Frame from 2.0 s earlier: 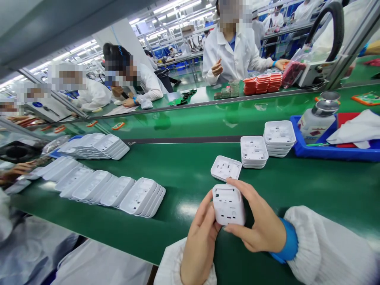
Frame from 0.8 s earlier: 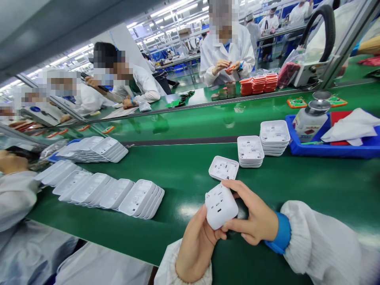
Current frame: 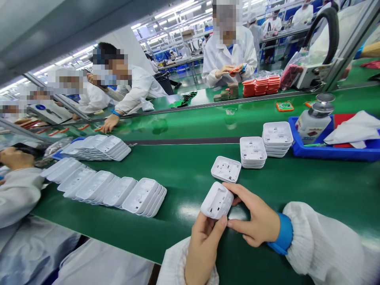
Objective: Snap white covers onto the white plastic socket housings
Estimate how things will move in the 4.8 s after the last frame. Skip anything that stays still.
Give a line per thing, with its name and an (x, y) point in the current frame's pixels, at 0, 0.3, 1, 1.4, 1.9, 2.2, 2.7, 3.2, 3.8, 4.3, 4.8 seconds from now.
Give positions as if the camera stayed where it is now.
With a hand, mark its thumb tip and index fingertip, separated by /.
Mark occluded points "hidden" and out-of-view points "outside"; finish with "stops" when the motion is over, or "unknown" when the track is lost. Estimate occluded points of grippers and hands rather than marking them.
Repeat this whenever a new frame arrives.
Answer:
white plastic socket cover: (217, 201) (218, 201) (133, 201) (117, 190) stops
white plastic socket cover: (226, 169) (226, 169) (226, 169) (226, 169) (230, 176) (223, 192) (219, 202) (218, 206) (200, 194) (205, 196) (182, 202)
left hand: (225, 216)/(216, 195) (223, 216)/(218, 197) (136, 202)/(132, 192) (115, 197)/(117, 190) (203, 203)/(200, 189) (215, 209)/(201, 186) (204, 208)/(204, 195) (203, 203)/(205, 199) (186, 197)/(194, 187) (189, 199)/(197, 191) (189, 222)/(190, 223)
right hand: (236, 221)/(223, 185) (234, 218)/(222, 187) (236, 195)/(229, 185) (236, 194)/(229, 191) (240, 188)/(239, 192) (234, 198)/(239, 199) (232, 207)/(231, 200) (236, 202)/(231, 197) (233, 204)/(228, 200) (226, 231)/(221, 235) (234, 210)/(229, 207)

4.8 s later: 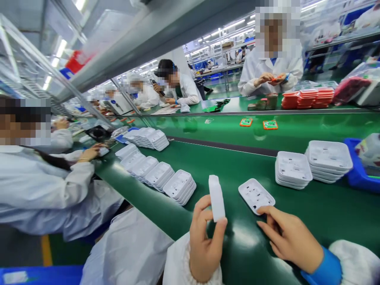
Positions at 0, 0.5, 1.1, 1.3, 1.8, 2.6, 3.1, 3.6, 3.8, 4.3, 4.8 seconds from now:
white plastic socket cover: (217, 198) (151, 173) (156, 170) stops
white plastic socket cover: (256, 196) (256, 197) (253, 201) (253, 205) (251, 209) (242, 217) (244, 216) (250, 222) (250, 225) (172, 180) (169, 181)
left hand: (221, 219)/(222, 219) (151, 182)/(152, 181) (227, 202)/(226, 186) (243, 214)/(236, 189) (239, 212)/(236, 198) (232, 205)/(232, 211) (228, 202)/(243, 203) (232, 213)/(247, 213) (249, 232)/(253, 225) (176, 195)/(176, 193) (170, 193)/(164, 197)
right hand: (264, 223)/(258, 218) (262, 222)/(254, 212) (261, 213)/(267, 219) (268, 212)/(270, 215) (266, 214)/(264, 214) (260, 225)/(255, 217) (266, 219)/(259, 220) (269, 214)/(260, 218) (264, 216)/(255, 215) (261, 219)/(254, 218) (262, 220)/(254, 219)

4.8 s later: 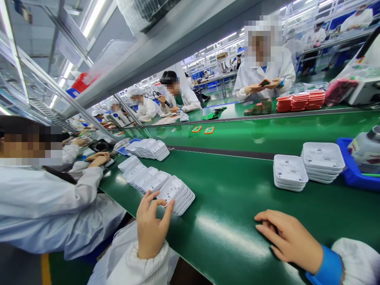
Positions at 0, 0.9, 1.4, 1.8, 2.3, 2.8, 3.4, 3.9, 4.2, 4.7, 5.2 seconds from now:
white plastic socket cover: (290, 169) (291, 166) (273, 185) (254, 212) (251, 210) (254, 212) (254, 224) (252, 218) (251, 215) (252, 221) (242, 210)
left hand: (171, 202)/(166, 206) (193, 199)/(185, 195) (242, 217)/(242, 206) (244, 217)/(238, 201) (241, 214)/(236, 203) (241, 216)/(242, 201) (240, 205)/(250, 209) (239, 205)/(253, 215) (239, 207)/(256, 214) (239, 212)/(253, 212) (234, 208)/(240, 201)
right hand: (263, 226)/(256, 225) (295, 183)/(292, 174) (288, 197)/(285, 197) (274, 209)/(268, 216) (261, 221)/(257, 212) (264, 222)/(258, 212) (269, 234)/(256, 201) (266, 224)/(257, 201) (266, 216)/(258, 197) (266, 214)/(256, 204) (261, 251)/(255, 250)

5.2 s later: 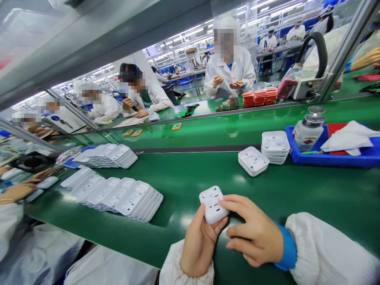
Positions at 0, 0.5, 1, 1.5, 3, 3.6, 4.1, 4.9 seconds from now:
white plastic socket cover: (214, 204) (209, 204) (161, 208) (167, 212) (171, 211) (171, 211) hidden hidden
white plastic socket cover: (253, 160) (251, 159) (252, 161) (238, 176) (226, 207) (212, 200) (171, 211) (163, 203)
left hand: (207, 204)/(213, 195) (198, 202)/(205, 193) (171, 220)/(166, 211) (171, 221)/(170, 214) (215, 203)/(228, 203) (203, 204)/(207, 196) (175, 225)/(176, 216) (170, 216)/(167, 206)
right hand: (231, 239)/(227, 239) (250, 178)/(250, 172) (257, 176)/(254, 173) (251, 189)/(248, 190) (238, 207)/(229, 189) (234, 208)/(227, 192) (246, 184)/(245, 171) (248, 184)/(247, 180)

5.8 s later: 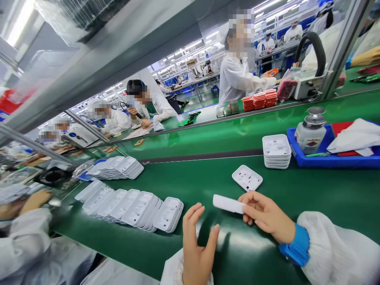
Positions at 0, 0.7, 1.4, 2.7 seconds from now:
white plastic socket cover: (229, 204) (223, 221) (224, 218) (144, 209)
left hand: (212, 226)/(204, 209) (209, 217)/(216, 210) (208, 217)/(220, 213) (151, 217)/(143, 217)
right hand: (241, 204)/(243, 207) (233, 221)/(227, 211) (238, 208)/(233, 199) (247, 201)/(246, 194)

